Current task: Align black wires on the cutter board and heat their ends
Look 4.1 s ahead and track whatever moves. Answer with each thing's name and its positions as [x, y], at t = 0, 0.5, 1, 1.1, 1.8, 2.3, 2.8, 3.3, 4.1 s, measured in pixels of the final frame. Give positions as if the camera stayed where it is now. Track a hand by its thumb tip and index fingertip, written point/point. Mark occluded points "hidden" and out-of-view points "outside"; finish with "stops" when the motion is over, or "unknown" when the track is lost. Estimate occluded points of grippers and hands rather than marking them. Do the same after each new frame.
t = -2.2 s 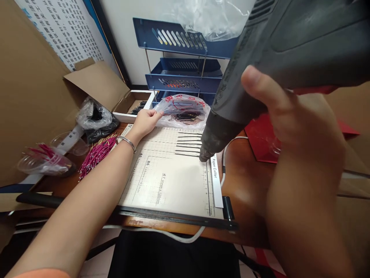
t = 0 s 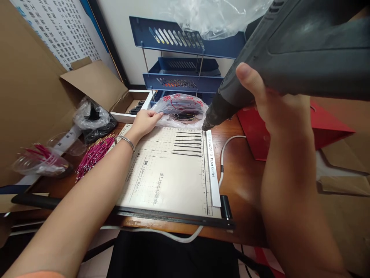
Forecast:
dark gray heat gun: [288, 50] [285, 51] [285, 48] [285, 50] [289, 48] [292, 49] [291, 29] [288, 21] [285, 37]
left hand: [162, 114]/[150, 122] [162, 114]/[150, 122] [162, 114]/[150, 121] [162, 114]/[150, 121] [162, 115]/[150, 121] [162, 115]/[151, 121] [165, 118]/[152, 125] [184, 132]/[180, 121] [185, 148]/[181, 123]
right hand: [236, 69]/[246, 52] [237, 74]/[245, 58] [242, 73]/[247, 60] [241, 76]/[247, 61] [249, 68]/[252, 55] [252, 66]/[253, 52] [274, 46]/[263, 24] [264, 52]/[250, 35] [268, 54]/[268, 22]

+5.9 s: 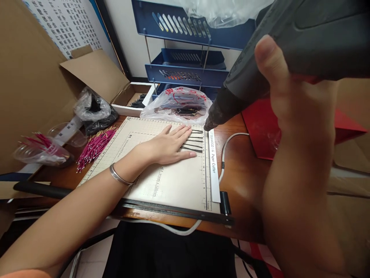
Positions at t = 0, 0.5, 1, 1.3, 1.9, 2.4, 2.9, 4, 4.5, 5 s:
dark gray heat gun: hidden [301, 33] [303, 32] [304, 31] [300, 33] [302, 31] [300, 29] [298, 35] [302, 36] [296, 38]
left hand: [198, 154]/[193, 129] [195, 145]/[194, 125] [199, 144]/[192, 125] [195, 136]/[192, 129] [185, 130]/[184, 132] [185, 137]/[178, 135] [186, 142]/[170, 136] [187, 137]/[170, 137] [186, 133]/[171, 135] [187, 139]/[173, 135]

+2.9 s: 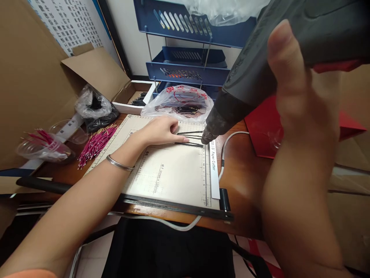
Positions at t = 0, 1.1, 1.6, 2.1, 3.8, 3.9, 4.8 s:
dark gray heat gun: [304, 27] [301, 33] [304, 34] [298, 37] hidden hidden [301, 31]
left hand: [188, 140]/[172, 134] [188, 135]/[172, 135] [187, 131]/[173, 133] [189, 137]/[175, 133] [188, 129]/[187, 135] [191, 135]/[187, 135] [190, 144]/[179, 133]
right hand: [271, 47]/[265, 23] [263, 48]/[267, 33] [280, 37]/[284, 6] [258, 52]/[265, 34] unknown

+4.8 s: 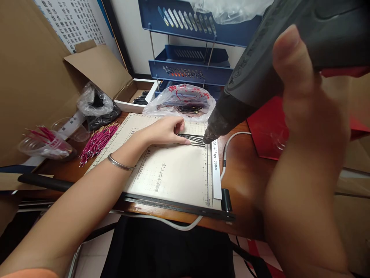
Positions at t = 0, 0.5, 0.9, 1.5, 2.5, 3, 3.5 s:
dark gray heat gun: [306, 29] [316, 29] [340, 17] [342, 0] outside [258, 57] [271, 67]
left hand: [190, 143]/[179, 133] [195, 142]/[191, 126] [201, 158]/[191, 131] [192, 157]/[184, 130] [197, 175]/[191, 170] unknown
right hand: [278, 48]/[292, 19] [272, 46]/[280, 28] [281, 44]/[280, 32] [268, 48]/[271, 36] [306, 15]/[292, 18] [294, 75]/[264, 71] [264, 95]/[262, 75]

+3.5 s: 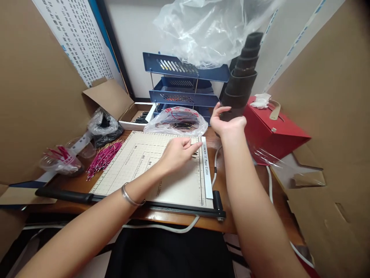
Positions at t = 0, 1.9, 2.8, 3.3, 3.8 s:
dark gray heat gun: [236, 97] [251, 125] [245, 132] stops
left hand: [207, 146]/[185, 153] [258, 231]/[222, 217] [275, 232]/[259, 208] [207, 165]/[203, 166] [186, 155]/[184, 148]
right hand: [236, 114]/[231, 102] [250, 140]/[240, 128] [193, 129]/[195, 129] [194, 139]/[194, 133] [196, 139]/[205, 129]

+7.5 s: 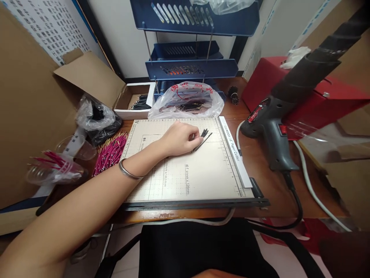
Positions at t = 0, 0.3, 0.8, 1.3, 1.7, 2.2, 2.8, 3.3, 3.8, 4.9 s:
left hand: [200, 138]/[193, 144] [201, 139]/[192, 144] [197, 137]/[190, 143] [205, 148]/[203, 147] [211, 159]/[198, 152] [207, 144]/[196, 148] [205, 144]/[197, 147] [206, 144]/[196, 148] [205, 145]/[196, 147] [202, 142]/[198, 145]

